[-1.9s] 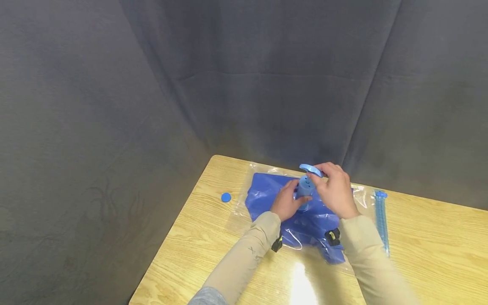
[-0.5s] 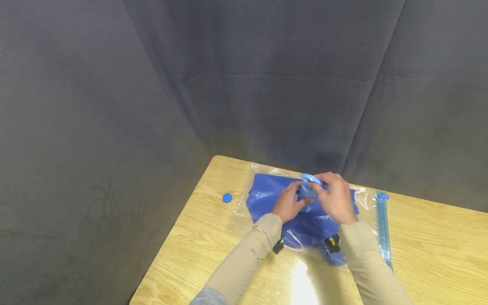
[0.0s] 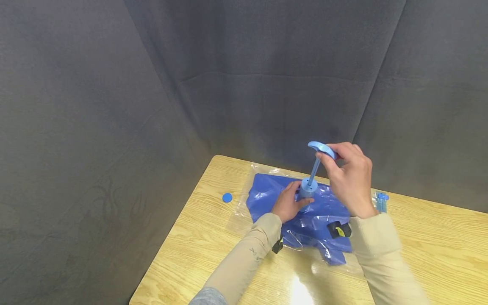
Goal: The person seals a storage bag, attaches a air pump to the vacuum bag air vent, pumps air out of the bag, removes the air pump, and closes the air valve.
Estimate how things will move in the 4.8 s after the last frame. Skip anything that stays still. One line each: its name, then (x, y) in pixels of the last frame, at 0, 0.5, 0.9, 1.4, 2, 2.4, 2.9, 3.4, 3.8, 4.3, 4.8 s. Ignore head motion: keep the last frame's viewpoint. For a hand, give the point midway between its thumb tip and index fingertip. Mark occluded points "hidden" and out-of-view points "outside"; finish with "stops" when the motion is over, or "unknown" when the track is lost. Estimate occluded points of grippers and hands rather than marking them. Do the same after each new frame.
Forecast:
right hand: (318, 152) (317, 148) (317, 149) (314, 161) (311, 176) (310, 179) (308, 180) (309, 179) (311, 175) (316, 161) (321, 153)

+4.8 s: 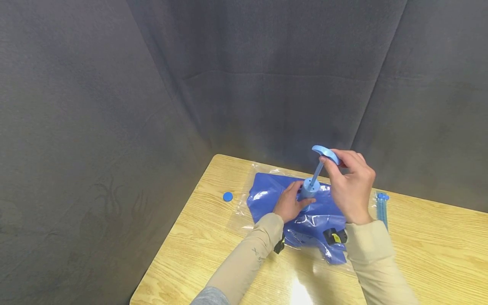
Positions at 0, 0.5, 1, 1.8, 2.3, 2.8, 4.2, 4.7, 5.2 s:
right hand: (321, 153) (323, 150) (322, 150) (320, 151) (315, 165) (312, 174) (309, 180) (310, 177) (318, 157)

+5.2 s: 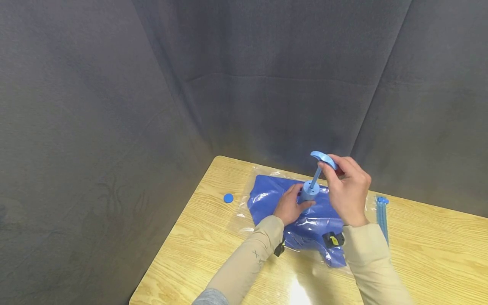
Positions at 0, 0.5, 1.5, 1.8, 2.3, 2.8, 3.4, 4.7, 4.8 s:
right hand: (319, 159) (324, 151) (323, 151) (323, 152) (312, 177) (310, 183) (310, 183) (326, 152) (326, 152)

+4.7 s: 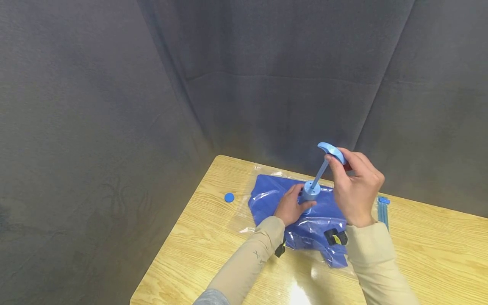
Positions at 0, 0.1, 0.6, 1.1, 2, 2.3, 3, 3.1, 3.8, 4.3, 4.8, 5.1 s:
right hand: (327, 152) (328, 152) (326, 152) (326, 152) (312, 176) (310, 179) (309, 182) (309, 182) (316, 166) (325, 151) stops

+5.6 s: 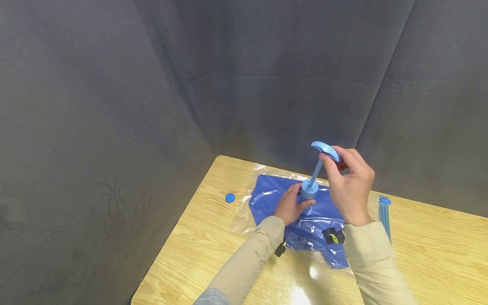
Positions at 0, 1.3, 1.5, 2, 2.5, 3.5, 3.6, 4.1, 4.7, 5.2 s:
right hand: (322, 151) (311, 174) (310, 179) (310, 182) (310, 181) (319, 151) (318, 150) (319, 150) (319, 148) (315, 163)

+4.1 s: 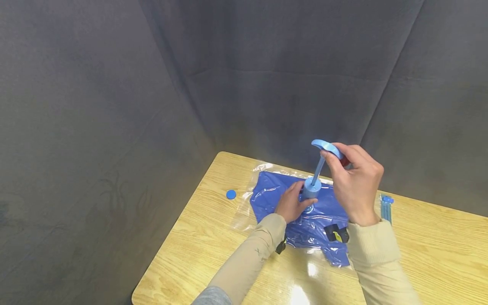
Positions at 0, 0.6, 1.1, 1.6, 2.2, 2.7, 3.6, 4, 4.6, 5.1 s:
right hand: (323, 148) (324, 146) (318, 161) (314, 177) (312, 179) stops

